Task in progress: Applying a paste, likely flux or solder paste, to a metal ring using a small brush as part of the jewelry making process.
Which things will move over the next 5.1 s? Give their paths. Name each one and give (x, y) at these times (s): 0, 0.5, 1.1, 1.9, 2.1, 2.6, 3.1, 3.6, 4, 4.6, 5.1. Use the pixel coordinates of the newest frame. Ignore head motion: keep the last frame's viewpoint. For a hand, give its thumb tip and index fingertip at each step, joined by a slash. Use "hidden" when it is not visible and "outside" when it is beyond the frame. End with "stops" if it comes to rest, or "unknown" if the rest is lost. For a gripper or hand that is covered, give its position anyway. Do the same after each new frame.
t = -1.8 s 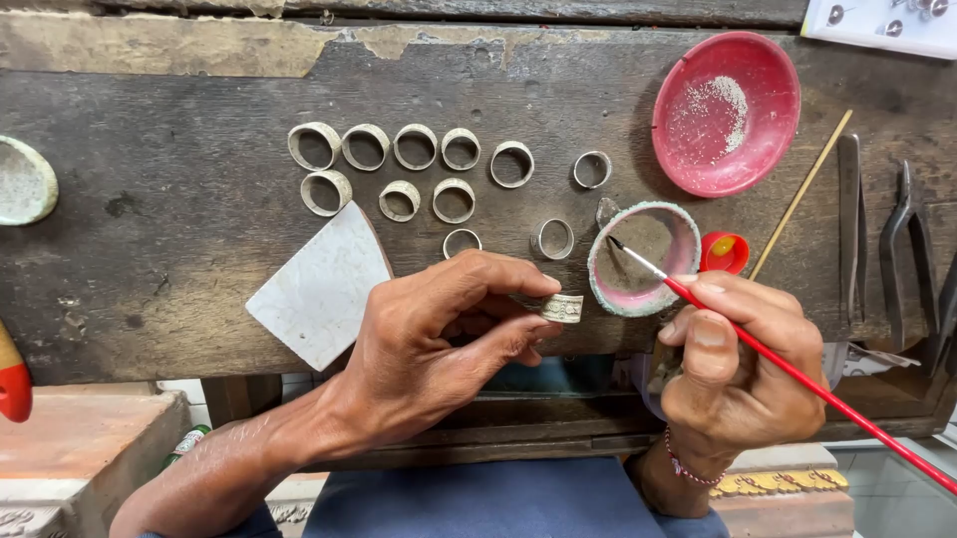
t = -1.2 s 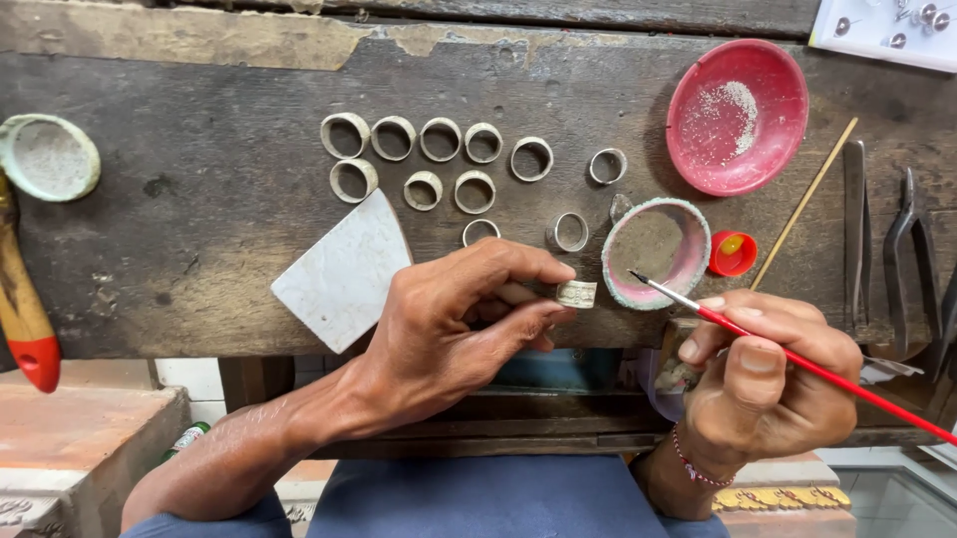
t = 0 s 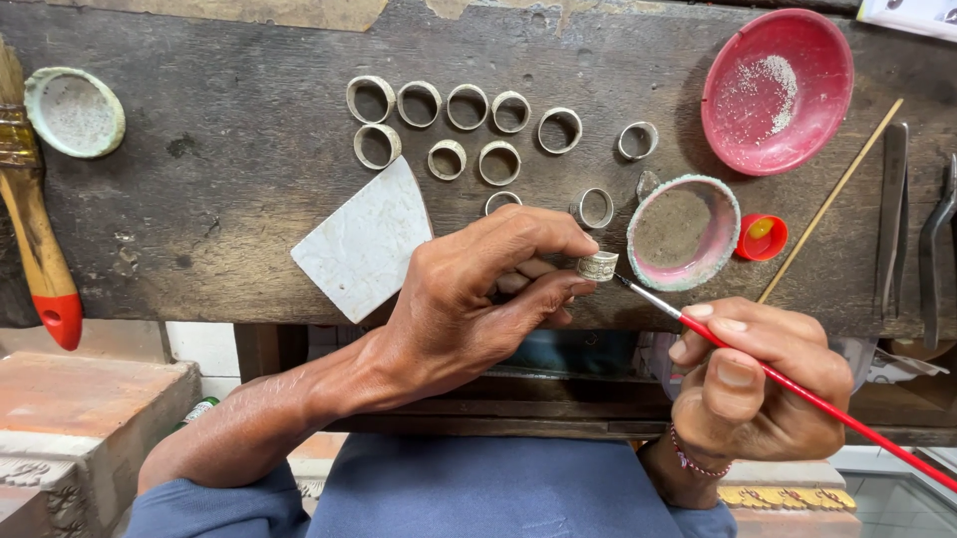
thin red-handled brush: (787, 383) (786, 379) (782, 379) (773, 377) (774, 376) (816, 385) (867, 378) (860, 371) (853, 369) (839, 349) (827, 337)
left hand: (582, 284)/(586, 259) (581, 283)/(584, 258) (582, 284)/(586, 259) (579, 281)/(586, 255) (578, 279)/(586, 254) (581, 283)/(588, 257) (580, 280)/(587, 254) (577, 271)/(591, 247) (580, 272)/(595, 248) stops
right hand: (735, 353)/(736, 336) (738, 347)/(738, 332) (739, 350)/(738, 336) (727, 346)/(725, 335) (728, 348)/(724, 335) (752, 351)/(750, 338) (799, 317)/(798, 307) (791, 310)/(794, 300) (780, 307)/(790, 297) (767, 290)/(767, 286) (758, 286)/(757, 273)

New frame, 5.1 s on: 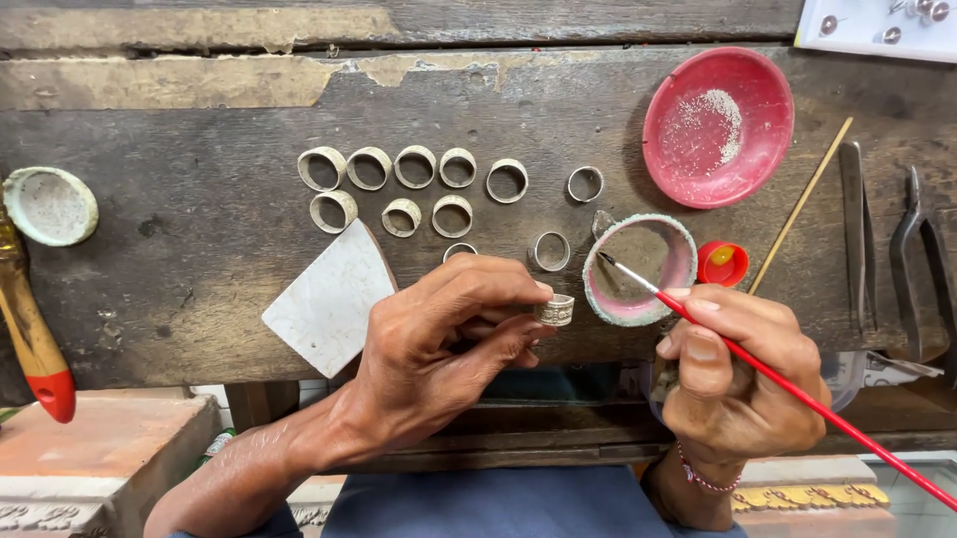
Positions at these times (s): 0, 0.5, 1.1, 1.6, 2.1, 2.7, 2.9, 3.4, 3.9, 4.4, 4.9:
thin red-handled brush: (778, 378) (775, 378) (768, 400) (740, 416) (736, 412) (733, 412) (732, 413) (732, 411) (756, 398) (768, 371) (768, 368)
right hand: (707, 327)/(709, 312) (705, 328)/(708, 315) (729, 378)/(732, 360) (696, 396)/(693, 367) (688, 389)/(690, 368) (687, 393)/(694, 368) (691, 395)/(694, 370) (692, 394)/(699, 369) (729, 382)/(730, 356) (710, 330)/(708, 318) (711, 327)/(709, 315)

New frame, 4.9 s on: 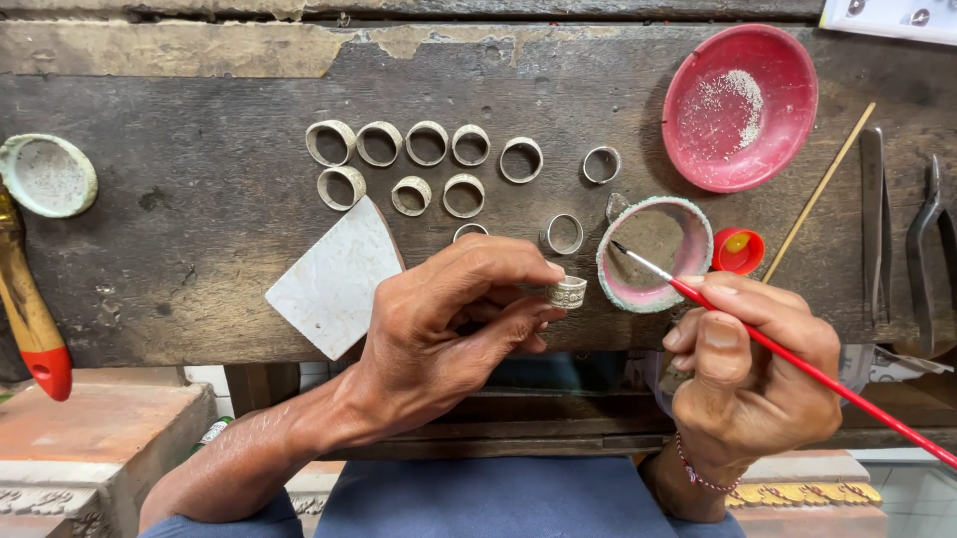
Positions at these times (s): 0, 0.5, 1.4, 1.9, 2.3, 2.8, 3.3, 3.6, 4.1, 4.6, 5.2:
thin red-handled brush: (785, 353) (784, 372) (750, 395) (748, 393) (747, 392) (774, 387) (797, 360) (794, 358) (787, 353) (756, 407) (751, 397)
right hand: (728, 311)/(724, 300) (747, 353)/(742, 335) (712, 373)/(709, 352) (709, 376)/(709, 354) (709, 374)/(712, 354) (749, 371)/(744, 349) (734, 311)/(731, 298) (723, 307)/(725, 288) (742, 321)/(740, 309) (732, 391)/(727, 368) (712, 375)/(711, 356)

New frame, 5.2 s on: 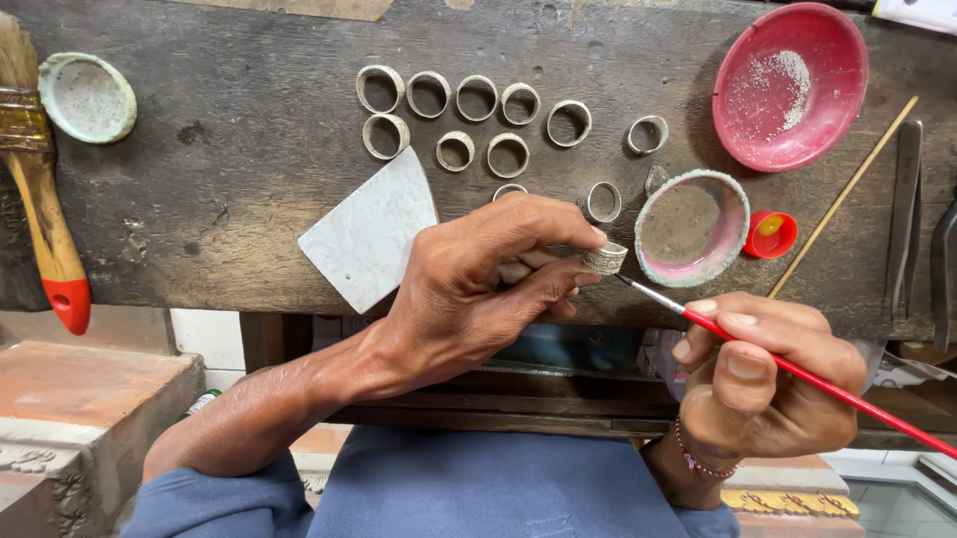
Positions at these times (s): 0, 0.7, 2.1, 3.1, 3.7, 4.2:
thin red-handled brush: (788, 366) (786, 367) (783, 370) (800, 370) (827, 351) (820, 346)
right hand: (752, 341)/(746, 328) (754, 345)/(747, 331) (746, 341)/(746, 333) (770, 343)/(774, 334) (768, 295)/(769, 288) (754, 283)/(755, 273)

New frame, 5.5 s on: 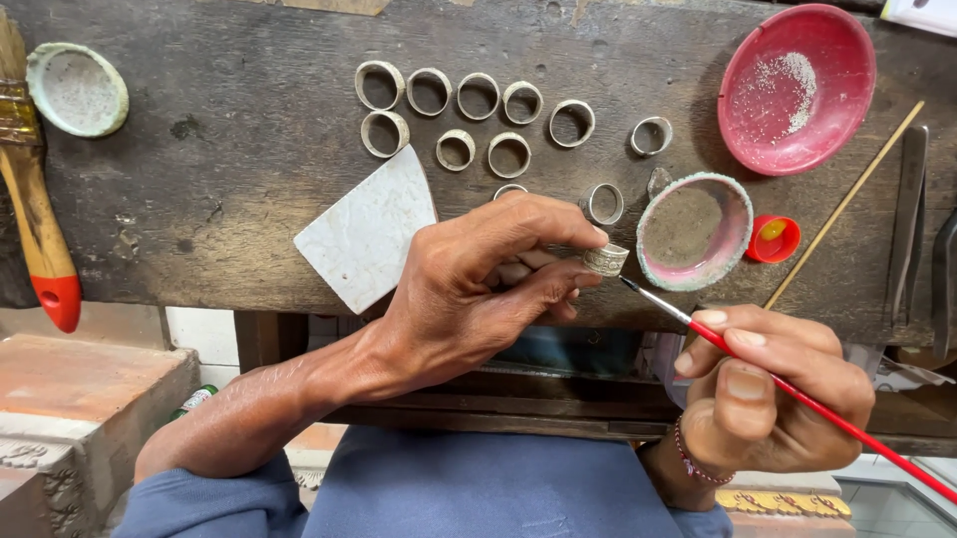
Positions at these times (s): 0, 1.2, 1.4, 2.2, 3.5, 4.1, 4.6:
thin red-handled brush: (788, 389) (783, 384) (785, 383) (797, 375) (822, 322) (815, 311) (826, 335)
right hand: (748, 353)/(751, 348) (737, 343)/(742, 342) (743, 347)/(747, 343) (767, 347)/(765, 338) (773, 277)/(771, 267) (773, 274)/(771, 266) (823, 323)/(793, 311)

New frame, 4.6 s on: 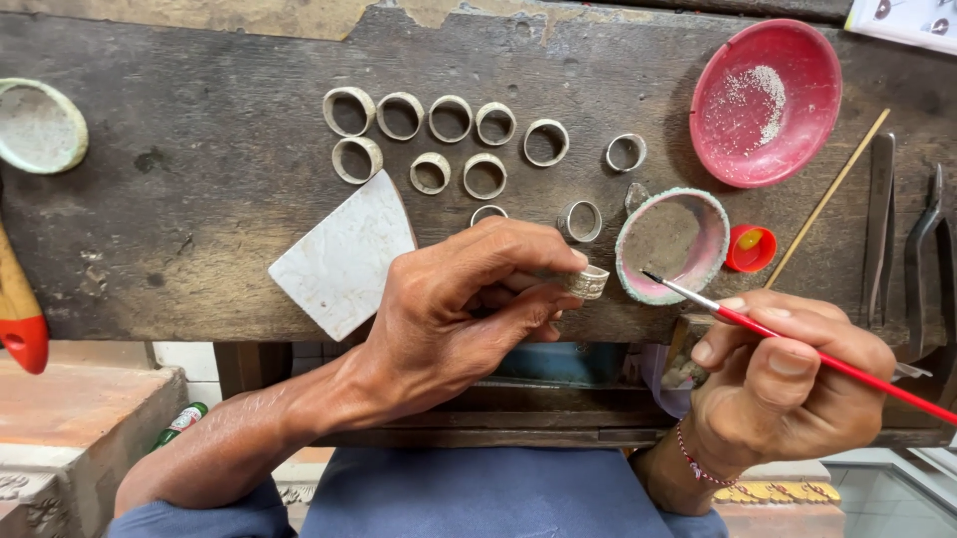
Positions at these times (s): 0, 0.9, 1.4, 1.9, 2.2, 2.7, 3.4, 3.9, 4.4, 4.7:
thin red-handled brush: (804, 350) (787, 396) (779, 389) (777, 387) (774, 388) (776, 387) (780, 385) (779, 384) (777, 386) (803, 377)
right hand: (800, 340)/(772, 323) (749, 376)/(738, 355) (739, 370)/(731, 348) (740, 367)/(730, 348) (740, 372)/(731, 350) (744, 372)/(737, 351) (746, 368)/(733, 347) (748, 369)/(737, 349) (743, 370)/(733, 348) (775, 358)/(765, 336)

